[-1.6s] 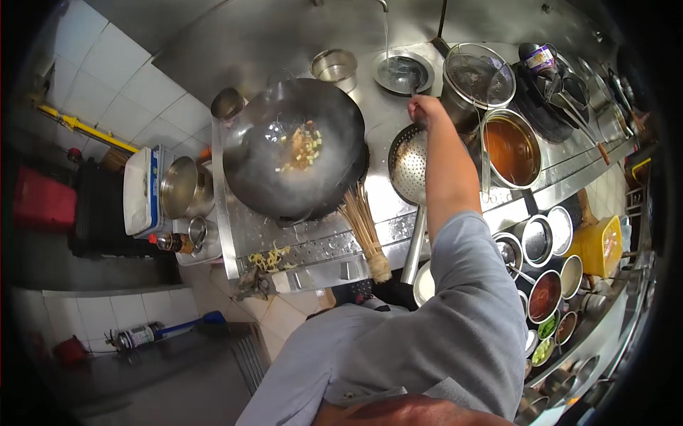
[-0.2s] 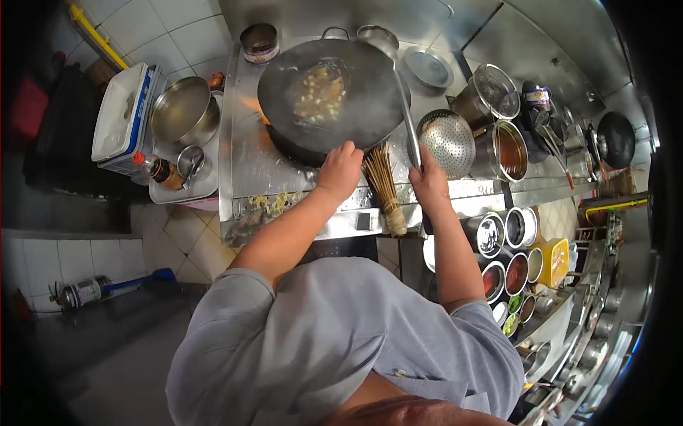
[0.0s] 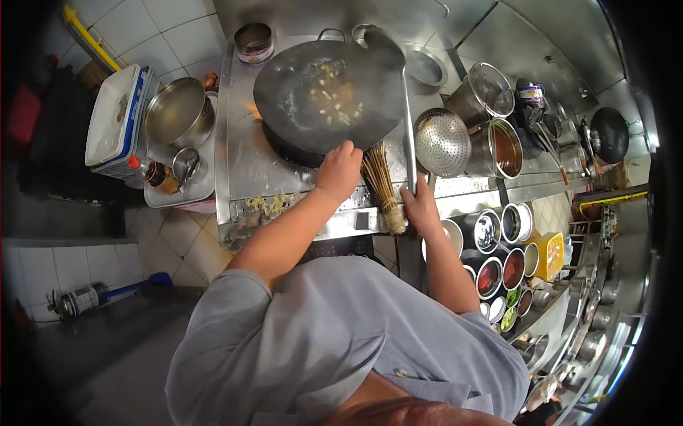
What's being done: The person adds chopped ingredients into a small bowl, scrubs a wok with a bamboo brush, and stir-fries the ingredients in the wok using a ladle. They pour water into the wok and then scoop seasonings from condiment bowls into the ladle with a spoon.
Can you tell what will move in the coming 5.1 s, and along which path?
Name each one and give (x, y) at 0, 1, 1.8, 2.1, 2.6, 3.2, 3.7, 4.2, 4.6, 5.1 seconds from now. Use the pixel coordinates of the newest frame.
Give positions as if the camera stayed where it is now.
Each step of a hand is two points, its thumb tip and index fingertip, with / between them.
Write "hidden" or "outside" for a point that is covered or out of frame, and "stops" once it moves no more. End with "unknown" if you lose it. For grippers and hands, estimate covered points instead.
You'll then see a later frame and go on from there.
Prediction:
long-handled steel ladle: (406, 91) (442, 75) (443, 70) (444, 73) (433, 78) stops
left hand: (356, 161)/(354, 162) (266, 312)/(264, 310) (278, 274)/(277, 270) (322, 216)/(323, 210) (353, 162)/(353, 157) (363, 170)/(368, 156) (265, 295)/(263, 291) (267, 309)/(264, 307) (266, 297)/(262, 294) (266, 303)/(264, 302)
right hand: (405, 187)/(413, 167) (439, 107)/(440, 111) (454, 81)/(448, 84) (463, 92)/(454, 94) (453, 144)/(452, 143) (424, 140)/(423, 131) (440, 83)/(440, 87) (441, 88)/(441, 92) stops

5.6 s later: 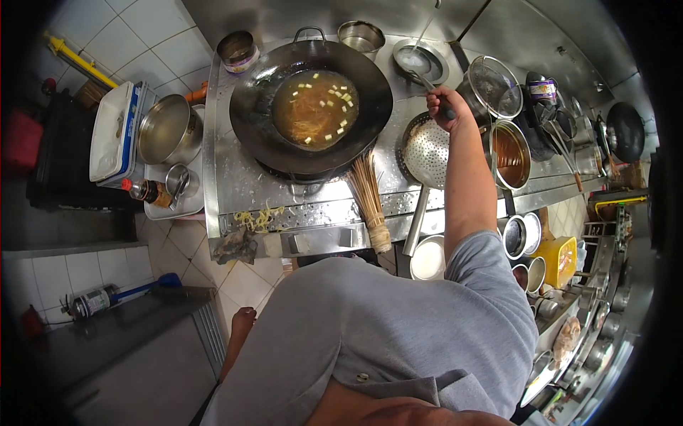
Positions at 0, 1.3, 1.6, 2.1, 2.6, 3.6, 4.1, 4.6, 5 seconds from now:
long-handled steel ladle: (420, 78) (422, 77) (427, 72) (403, 72) (415, 72) (419, 74) stops
left hand: (252, 310)/(253, 310) (256, 296)/(257, 294) (259, 297)/(259, 295) (263, 290)/(261, 288) stops
right hand: (431, 90)/(430, 94) (438, 89)/(439, 93) (450, 95)/(445, 98) (439, 144)/(436, 141) (422, 160)/(432, 132) (428, 90)/(432, 96) stops

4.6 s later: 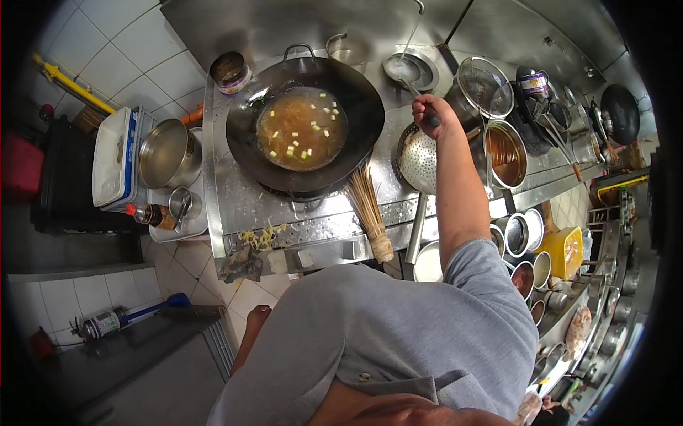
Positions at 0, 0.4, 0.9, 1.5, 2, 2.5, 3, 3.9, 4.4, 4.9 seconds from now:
long-handled steel ladle: (409, 85) (409, 85) (408, 84) (415, 82) (398, 84) (374, 87) (409, 86) stops
right hand: (416, 96)/(420, 102) (418, 95)/(421, 100) (419, 92)/(423, 97) (432, 94)/(436, 99) (437, 138)/(436, 138) (423, 185)/(421, 148) (419, 104)/(419, 108) (419, 97)/(422, 101) stops

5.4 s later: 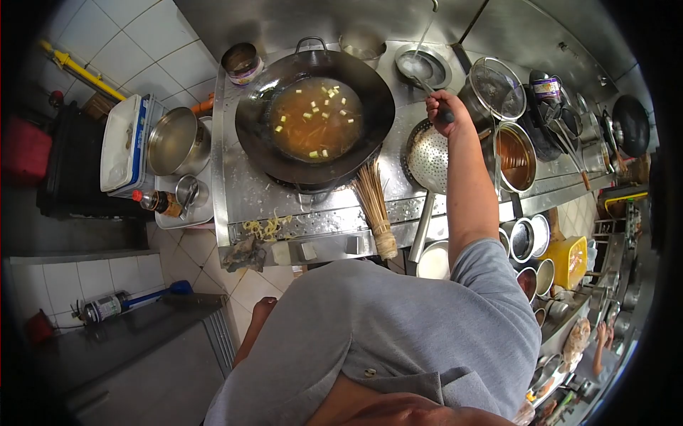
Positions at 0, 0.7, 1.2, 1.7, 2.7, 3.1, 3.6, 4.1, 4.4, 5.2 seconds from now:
long-handled steel ladle: (422, 83) (423, 83) (424, 84) (421, 84) (416, 79) (414, 81) (413, 81) (417, 79) (418, 79) (434, 57)
right hand: (431, 92)/(433, 97) (433, 91)/(436, 95) (436, 91)/(435, 95) (452, 114)/(443, 115) (420, 142)/(420, 128) (424, 98)/(424, 102) (425, 92)/(427, 97) (430, 86)/(430, 90) (431, 85)/(432, 90) (455, 59)/(458, 65)

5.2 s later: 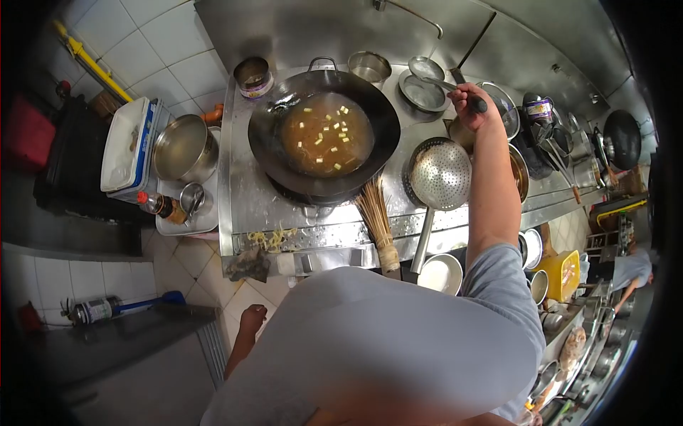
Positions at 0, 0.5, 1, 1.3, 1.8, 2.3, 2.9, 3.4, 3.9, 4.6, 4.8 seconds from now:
long-handled steel ladle: (441, 82) (424, 91) (387, 110) (366, 131) (364, 133) (343, 139) (440, 104) (435, 103) (438, 97) (427, 51) (432, 87)
left hand: (265, 306)/(268, 307) (304, 242)/(303, 237) (341, 207)/(344, 196) (337, 205)/(341, 198) (343, 204)/(345, 197) (268, 282)/(268, 276) (268, 289)/(268, 284) (260, 337)/(257, 333) (267, 319)/(267, 318) (274, 324)/(271, 323) (273, 330)/(271, 329)
right hand: (459, 84)/(461, 90) (463, 124)/(462, 130) (410, 204)/(413, 174) (390, 226)/(397, 213) (389, 235)/(395, 220) (379, 241)/(385, 225) (442, 160)/(451, 156) (440, 119)/(442, 125) (442, 127)/(445, 130) (447, 69)/(439, 70) (437, 103)/(437, 108)

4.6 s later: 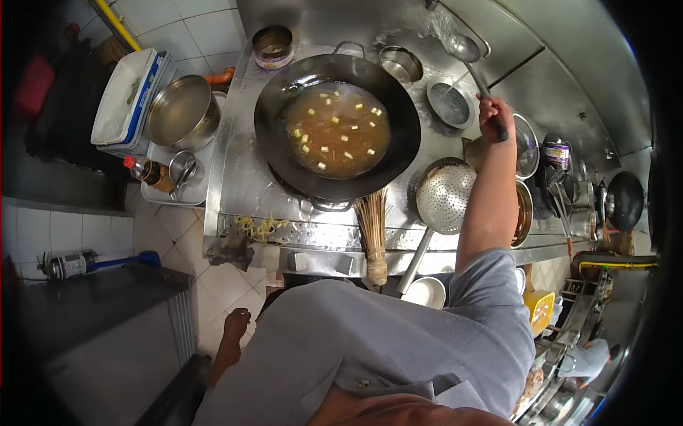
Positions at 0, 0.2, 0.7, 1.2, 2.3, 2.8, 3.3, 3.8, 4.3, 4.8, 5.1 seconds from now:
long-handled steel ladle: (473, 70) (465, 107) (458, 126) (436, 81) (454, 117) (432, 62) (451, 120) (454, 88) (412, 49) (183, 91) (165, 110)
left hand: (248, 314)/(246, 311) (247, 320)/(244, 318) (243, 331)/(240, 327) (249, 313)/(248, 312) (245, 319)/(243, 317) (249, 314)/(248, 312) (249, 315)/(245, 311) (258, 316)/(254, 311) (257, 320)/(253, 316) (213, 319)/(213, 316) (194, 313)/(194, 309)
right hand: (488, 95)/(480, 94) (466, 125)/(465, 130) (467, 125)/(468, 131) (463, 97)/(452, 100) (468, 122)/(461, 124) (454, 86)/(454, 93) (450, 142)/(450, 144) (476, 108)/(470, 110) (427, 94)/(426, 84) (195, 135)/(191, 118) (165, 159)/(172, 150)

